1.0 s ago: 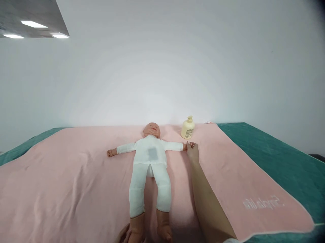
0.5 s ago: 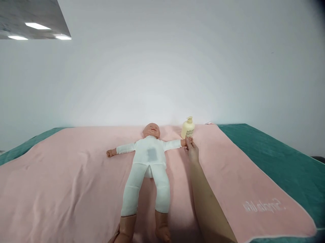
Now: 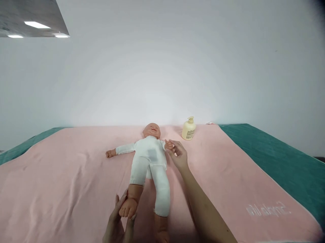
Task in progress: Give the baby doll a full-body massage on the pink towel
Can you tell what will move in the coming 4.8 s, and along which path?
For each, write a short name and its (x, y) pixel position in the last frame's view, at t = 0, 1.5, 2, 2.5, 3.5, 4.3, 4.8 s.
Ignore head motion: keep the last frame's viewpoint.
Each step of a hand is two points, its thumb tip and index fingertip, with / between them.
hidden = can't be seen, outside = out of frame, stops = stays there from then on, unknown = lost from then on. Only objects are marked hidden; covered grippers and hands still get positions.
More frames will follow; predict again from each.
right hand: (168, 149)/(169, 141) (188, 144)/(189, 149) (188, 143)/(189, 147) (171, 149)/(172, 142) (159, 158)/(155, 151) (190, 145)/(189, 150) (190, 145)/(189, 150)

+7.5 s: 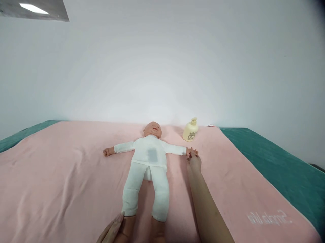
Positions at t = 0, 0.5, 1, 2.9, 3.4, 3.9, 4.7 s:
right hand: (190, 147)/(190, 146) (190, 146)/(190, 144) (171, 152)/(174, 144) (188, 149)/(190, 151) (186, 146)/(194, 141) (162, 161)/(156, 154) (164, 156)/(162, 147)

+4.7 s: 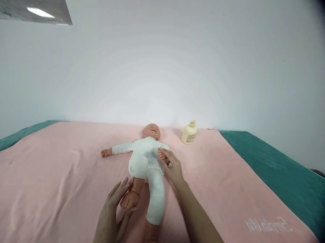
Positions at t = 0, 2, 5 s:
left hand: (129, 203)/(127, 184) (117, 224)/(116, 203) (116, 225)/(115, 204)
right hand: (162, 159)/(159, 149) (173, 152)/(175, 144) (167, 156)/(168, 148)

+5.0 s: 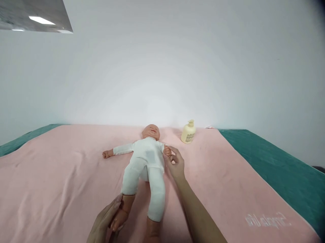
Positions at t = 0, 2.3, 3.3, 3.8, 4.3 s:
left hand: (118, 222)/(117, 202) outside/(110, 216) (106, 155)/(105, 153) (111, 143)/(110, 144) (136, 148)/(136, 143)
right hand: (166, 155)/(167, 147) (193, 170)/(199, 166) outside/(165, 216) unknown

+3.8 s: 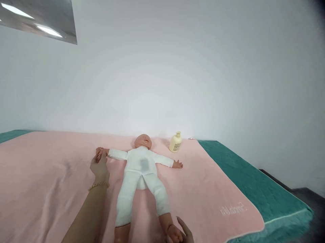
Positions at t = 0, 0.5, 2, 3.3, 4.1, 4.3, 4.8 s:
left hand: (105, 152)/(103, 152) (134, 156)/(133, 151) (101, 157)/(103, 156) (138, 165)/(138, 160) (109, 150)/(108, 148) (103, 155)/(102, 154) (103, 159)/(100, 157)

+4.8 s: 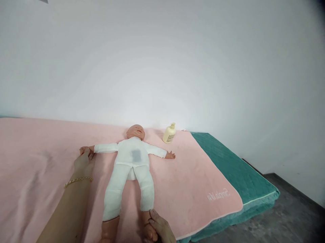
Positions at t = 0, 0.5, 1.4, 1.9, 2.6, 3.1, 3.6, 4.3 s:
left hand: (90, 150)/(87, 149) (100, 143)/(95, 141) (131, 161)/(131, 156) (106, 141)/(106, 137) (91, 145)/(86, 147) (98, 141)/(92, 137) (119, 148)/(120, 143) (126, 154)/(132, 152)
right hand: (146, 239)/(148, 220) (158, 213)/(160, 195) (151, 174)/(152, 164) (155, 189)/(156, 176) (145, 232)/(144, 222) (152, 228)/(150, 218) (158, 194)/(157, 180) (149, 175)/(147, 164)

